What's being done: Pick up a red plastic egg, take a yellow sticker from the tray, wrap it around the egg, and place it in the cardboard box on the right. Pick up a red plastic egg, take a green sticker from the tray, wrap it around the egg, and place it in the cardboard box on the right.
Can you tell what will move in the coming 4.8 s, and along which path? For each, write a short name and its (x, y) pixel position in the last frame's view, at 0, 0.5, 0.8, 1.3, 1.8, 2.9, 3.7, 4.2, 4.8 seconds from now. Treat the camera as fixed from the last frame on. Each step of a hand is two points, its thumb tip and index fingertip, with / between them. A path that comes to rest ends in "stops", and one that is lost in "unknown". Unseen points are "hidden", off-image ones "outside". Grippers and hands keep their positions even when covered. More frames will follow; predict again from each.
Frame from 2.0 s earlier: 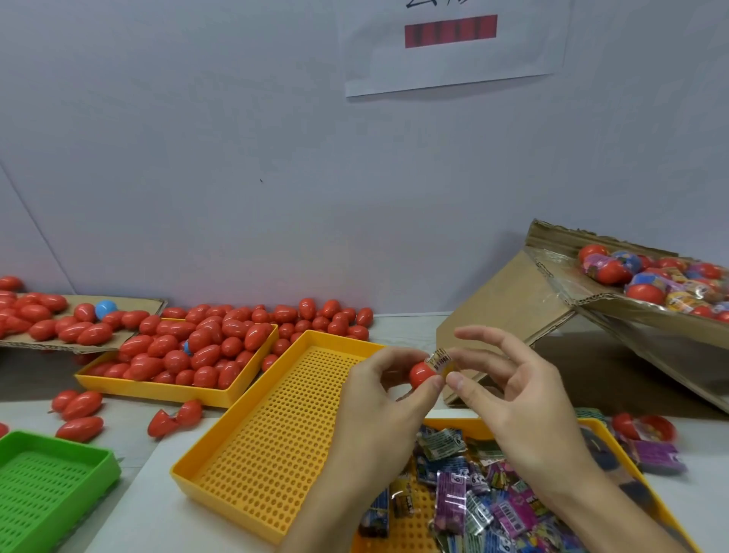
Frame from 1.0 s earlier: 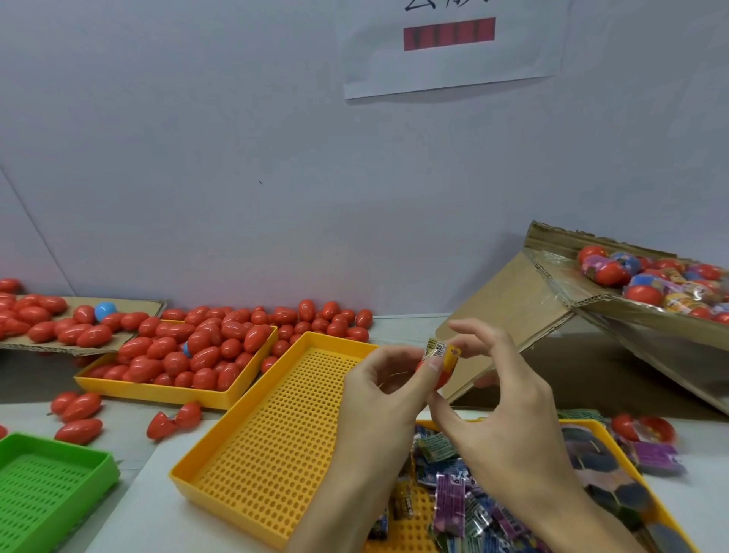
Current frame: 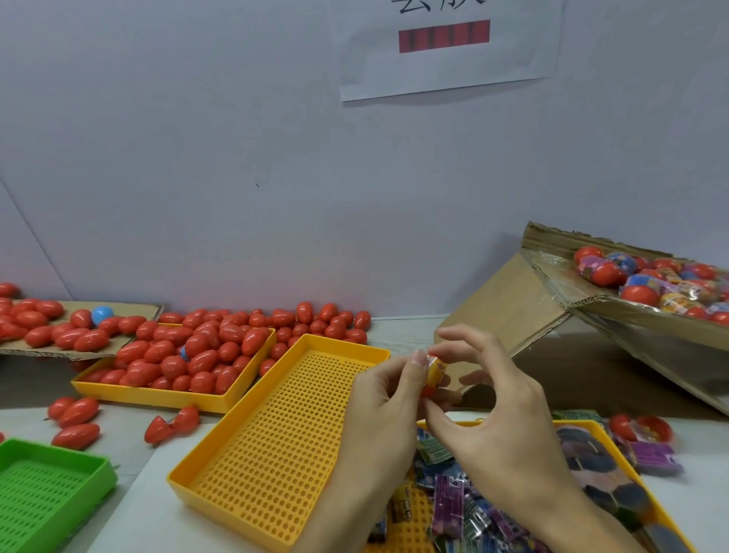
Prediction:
red plastic egg: (428, 380) (421, 376) (428, 375) (432, 379) (401, 348) (608, 279) stops
yellow sticker sleeve: (433, 372) (419, 370) (430, 372) (433, 378) (405, 348) (618, 277) stops
red plastic egg: (354, 336) (354, 336) (354, 336) (354, 336) (354, 336) (365, 319) (386, 357) (379, 371) (414, 431)
green sticker sleeve: (434, 450) (434, 450) (434, 450) (434, 450) (434, 450) (434, 450) (433, 441) (433, 435) (444, 359)
left hand: (424, 349)/(454, 356) (443, 360)/(458, 385) (418, 352)/(454, 375) (423, 353)/(455, 380) (406, 328)/(409, 336) (359, 322)/(357, 317) (395, 348)/(387, 331) (390, 364)/(384, 349) (431, 364)/(425, 363)
right hand: (413, 411)/(433, 338) (417, 411)/(431, 343) (414, 408)/(431, 338) (416, 410)/(428, 343) (416, 393)/(445, 322) (437, 398)/(425, 371) (404, 436)/(424, 439) (428, 421)/(435, 437) (458, 365)/(447, 370)

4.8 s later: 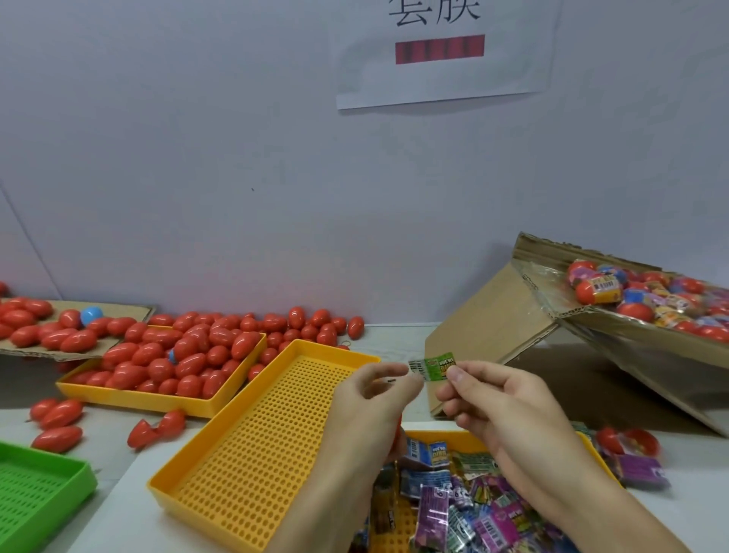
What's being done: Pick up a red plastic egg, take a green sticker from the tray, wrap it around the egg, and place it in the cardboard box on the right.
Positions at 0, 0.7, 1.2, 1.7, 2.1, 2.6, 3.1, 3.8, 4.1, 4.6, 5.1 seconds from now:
red plastic egg: (398, 439) (385, 417) (376, 401) hidden hidden hidden hidden hidden hidden hidden hidden
green sticker sleeve: (432, 367) (427, 364) (431, 380) (436, 378) (433, 377) (423, 381) (419, 380) (432, 386) (454, 376) (447, 381) (440, 395)
left hand: (419, 372)/(413, 371) (425, 368)/(424, 376) (427, 373)/(427, 374) (405, 388)/(417, 369) (413, 366)/(427, 387) (422, 374)/(422, 381) (426, 376)/(418, 380) (436, 387)/(434, 384) (455, 380)/(447, 388) (427, 362)/(438, 393) (437, 377)/(442, 403)
right hand: (446, 373)/(434, 378) (442, 372)/(422, 387) (441, 372)/(426, 370) (444, 384)/(446, 352) (440, 382)/(444, 351) (436, 383)/(446, 347) (446, 360)/(437, 356) (431, 390)/(443, 345) (444, 381)/(455, 343) (430, 391)/(437, 354) (441, 372)/(426, 362)

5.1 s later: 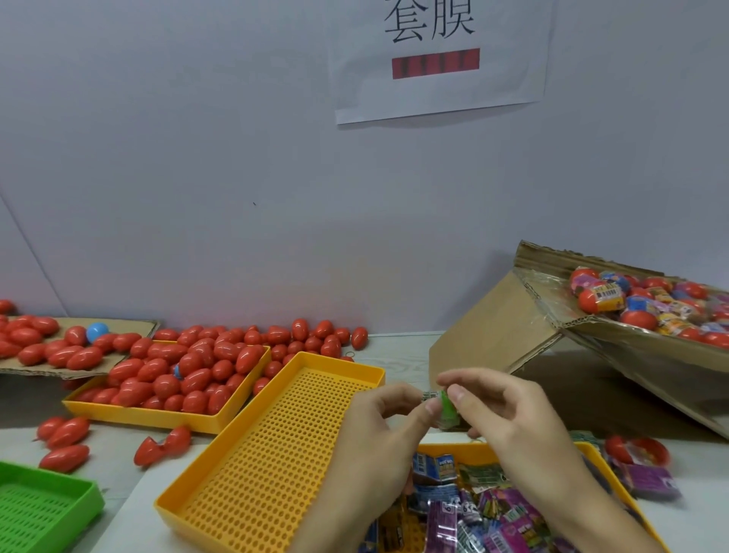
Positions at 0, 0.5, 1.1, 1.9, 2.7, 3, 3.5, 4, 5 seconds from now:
red plastic egg: hidden (404, 468) (399, 446) (423, 396) (423, 396) (422, 399) (432, 407) stops
green sticker sleeve: (445, 408) (441, 405) (439, 395) (448, 374) (438, 379) (436, 386) (448, 403) (447, 402) (435, 388)
left hand: (442, 391)/(447, 417) (440, 393)/(445, 415) (418, 379)/(427, 404) (417, 377)/(431, 377) (431, 390)/(431, 381) (432, 392)/(428, 381) (450, 411)/(440, 393) (451, 419)/(439, 397) (432, 389)/(437, 387)
right hand: (446, 385)/(430, 376) (454, 394)/(435, 393) (447, 383)/(433, 404) (456, 379)/(444, 377) (448, 391)/(439, 376) (443, 397)/(434, 383) (445, 386)/(438, 389) (453, 388)/(438, 386) (444, 400)/(432, 380)

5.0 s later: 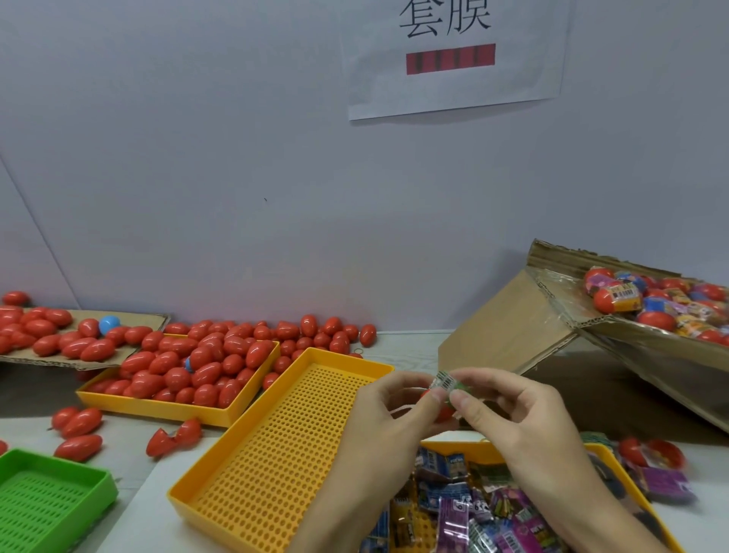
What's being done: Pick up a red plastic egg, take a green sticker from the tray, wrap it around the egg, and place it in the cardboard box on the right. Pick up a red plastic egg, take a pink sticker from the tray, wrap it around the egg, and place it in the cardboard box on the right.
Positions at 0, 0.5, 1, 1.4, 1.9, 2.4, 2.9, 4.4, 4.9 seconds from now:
red plastic egg: (443, 406) (445, 397) (429, 403) (439, 409) (428, 400) (434, 397) (439, 395) (592, 253) (627, 260)
green sticker sleeve: (448, 385) (448, 382) (436, 390) (447, 397) (428, 393) (430, 389) (439, 395) hidden (639, 264)
left hand: (444, 386)/(450, 385) (440, 380)/(447, 386) (456, 385)/(458, 418) (447, 375)/(471, 389) (458, 384)/(477, 401) (455, 376)/(471, 401) (442, 373)/(477, 403) (508, 282)/(506, 275) (365, 328)/(364, 321)
right hand: (458, 398)/(445, 378) (424, 421)/(438, 370) (422, 438)/(429, 386) (423, 434)/(421, 382) (425, 435)/(419, 382) (432, 428)/(429, 376) (428, 429)/(425, 370) (453, 409)/(450, 399) (449, 411)/(432, 406)

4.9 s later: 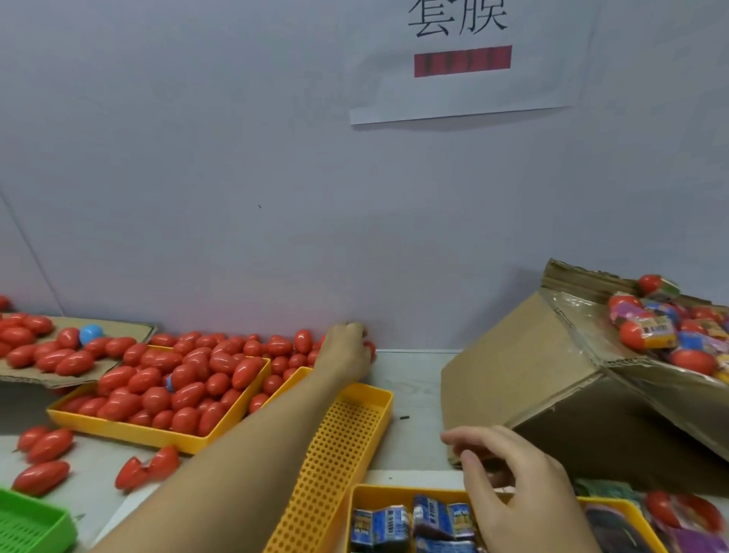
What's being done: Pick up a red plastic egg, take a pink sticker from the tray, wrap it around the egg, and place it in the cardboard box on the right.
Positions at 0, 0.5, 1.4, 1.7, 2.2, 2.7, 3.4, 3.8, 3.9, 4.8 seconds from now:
red plastic egg: (368, 350) (397, 341) (384, 440) (371, 434) (387, 455) (406, 528) (394, 480) (377, 463) (373, 460) (378, 466)
pink sticker sleeve: outside outside outside outside (457, 470) (464, 457) (455, 468) (435, 445) (431, 437) (439, 445)
blue sticker sleeve: hidden hidden hidden hidden (443, 515) outside outside stops
left hand: (363, 346)/(362, 338) (387, 330)/(382, 329) (374, 410)/(402, 428) (387, 394)/(400, 418) (407, 439)/(432, 453) outside (461, 455)/(453, 480) (431, 423)/(437, 462) (425, 415)/(432, 450) (441, 424)/(437, 465)
right hand: (453, 454)/(434, 451) (462, 457)/(438, 469) outside/(447, 549) outside (456, 457)/(448, 478) (469, 445)/(461, 458) (456, 455)/(445, 466) (473, 422)/(457, 444) (472, 428)/(452, 466) (455, 449)/(425, 440)

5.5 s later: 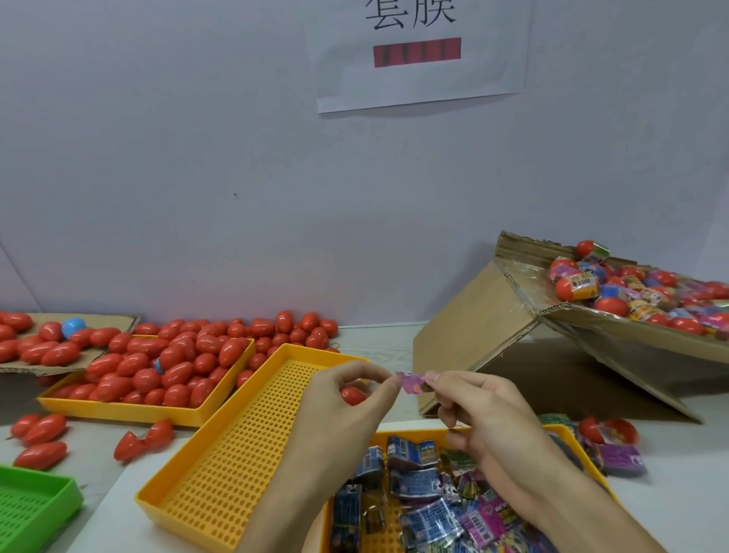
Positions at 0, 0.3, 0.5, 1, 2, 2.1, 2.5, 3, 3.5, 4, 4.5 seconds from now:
red plastic egg: (353, 396) (360, 398) (363, 399) (357, 392) (381, 410) (381, 411) (382, 414) (372, 402) (361, 402) (367, 406) (379, 382)
pink sticker sleeve: (412, 382) (416, 401) (417, 392) (407, 391) (414, 374) (414, 372) (413, 380) (417, 368) (396, 374) (403, 381) (436, 362)
left hand: (403, 369)/(406, 384) (413, 383)/(411, 368) (407, 380)/(418, 384) (400, 372)/(405, 383) (410, 376)/(416, 391) (411, 377)/(415, 398) (424, 380)/(422, 396) (414, 354)/(416, 384) (400, 361)/(398, 379) (412, 369)/(404, 386) (402, 366)/(398, 380)
right hand: (420, 373)/(416, 405) (411, 378)/(403, 414) (417, 371)/(417, 415) (411, 382)/(418, 421) (423, 375)/(403, 388) (424, 374)/(408, 391) (424, 375)/(400, 387) (421, 375)/(381, 382) (418, 381)/(405, 374) (406, 383)/(392, 400) (445, 357)/(426, 360)

